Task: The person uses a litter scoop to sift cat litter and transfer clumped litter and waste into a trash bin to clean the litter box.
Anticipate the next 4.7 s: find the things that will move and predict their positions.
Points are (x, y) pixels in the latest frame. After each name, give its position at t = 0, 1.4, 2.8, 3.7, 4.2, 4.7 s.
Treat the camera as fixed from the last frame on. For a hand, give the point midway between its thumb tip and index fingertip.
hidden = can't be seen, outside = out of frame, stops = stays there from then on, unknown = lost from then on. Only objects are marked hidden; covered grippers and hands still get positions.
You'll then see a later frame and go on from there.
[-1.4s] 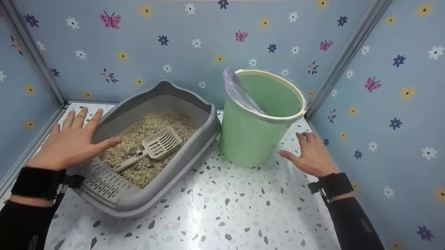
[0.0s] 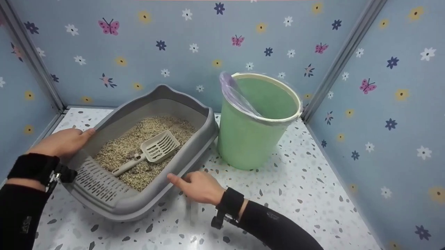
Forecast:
gray litter box: (143, 153) (154, 154) (168, 156) stops
beige slotted litter scoop: (156, 149) (156, 149) (156, 149) (156, 149) (156, 149) (177, 144)
left hand: (84, 130) (91, 158) (112, 166) (120, 162) stops
right hand: (172, 181) (191, 171) (209, 165) (216, 165) (192, 160) (169, 166)

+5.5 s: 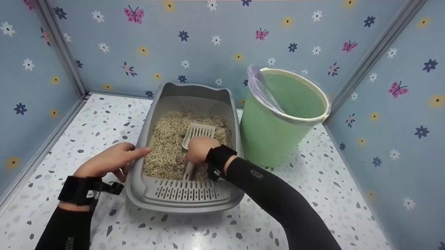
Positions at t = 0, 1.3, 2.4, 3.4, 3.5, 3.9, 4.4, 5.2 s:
beige slotted litter scoop: (199, 136) (203, 137) (225, 165) (226, 170) (225, 171) (221, 172) (214, 173) (199, 169)
right hand: (190, 154) (215, 136) (226, 141) (221, 148) (222, 148) (219, 154) (218, 157) (208, 158)

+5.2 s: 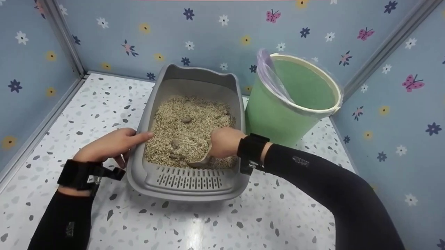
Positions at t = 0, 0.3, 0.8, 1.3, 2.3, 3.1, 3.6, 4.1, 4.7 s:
beige slotted litter scoop: (201, 157) (192, 153) (181, 145) (172, 138) (167, 132) (167, 130) (174, 118) (187, 107) (209, 118)
bunch of gray litter clumps: hidden hidden hidden hidden hidden (171, 130) (177, 120) (188, 109) (209, 118)
right hand: (211, 146) (203, 148) (193, 141) (184, 135) (180, 131) (180, 133) (188, 127) (198, 119) (224, 128)

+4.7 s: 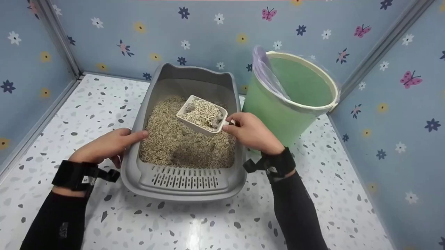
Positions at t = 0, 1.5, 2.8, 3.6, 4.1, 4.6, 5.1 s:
beige slotted litter scoop: (204, 116) (215, 129) (201, 133) (201, 133) (213, 136) (212, 134) (208, 135)
bunch of gray litter clumps: (204, 117) (215, 129) (202, 136) (202, 136) (213, 138) (212, 136) (209, 137)
right hand: (220, 126) (228, 134) (220, 137) (221, 136) (225, 137) (222, 136) (222, 137)

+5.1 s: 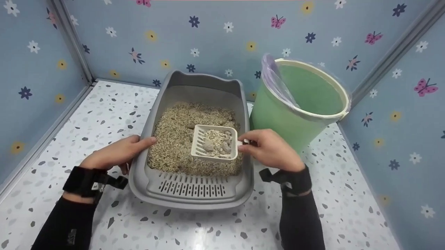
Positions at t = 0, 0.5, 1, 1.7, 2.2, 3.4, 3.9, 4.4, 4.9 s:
beige slotted litter scoop: (216, 143) (217, 146) (215, 145) (210, 144) (216, 142) (216, 134) (223, 115) (229, 101) (249, 82)
bunch of gray litter clumps: (217, 145) (219, 147) (216, 147) (213, 146) (217, 144) (218, 136) (226, 117) (232, 104) (251, 85)

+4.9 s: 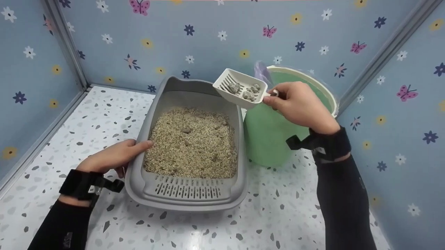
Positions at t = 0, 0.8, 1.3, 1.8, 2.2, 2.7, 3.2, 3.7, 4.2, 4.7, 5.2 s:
beige slotted litter scoop: (242, 88) (290, 68) (292, 76) (294, 85) (294, 88) (299, 83) (291, 65) (229, 105) (221, 138) (225, 155) hidden
bunch of gray litter clumps: (244, 91) (292, 72) (294, 81) (292, 96) (290, 97) hidden hidden hidden hidden hidden hidden
right hand: (262, 100) (300, 84) (304, 91) (310, 96) (314, 94) (320, 90) (315, 78) (250, 107) (237, 126) (221, 129) (219, 129)

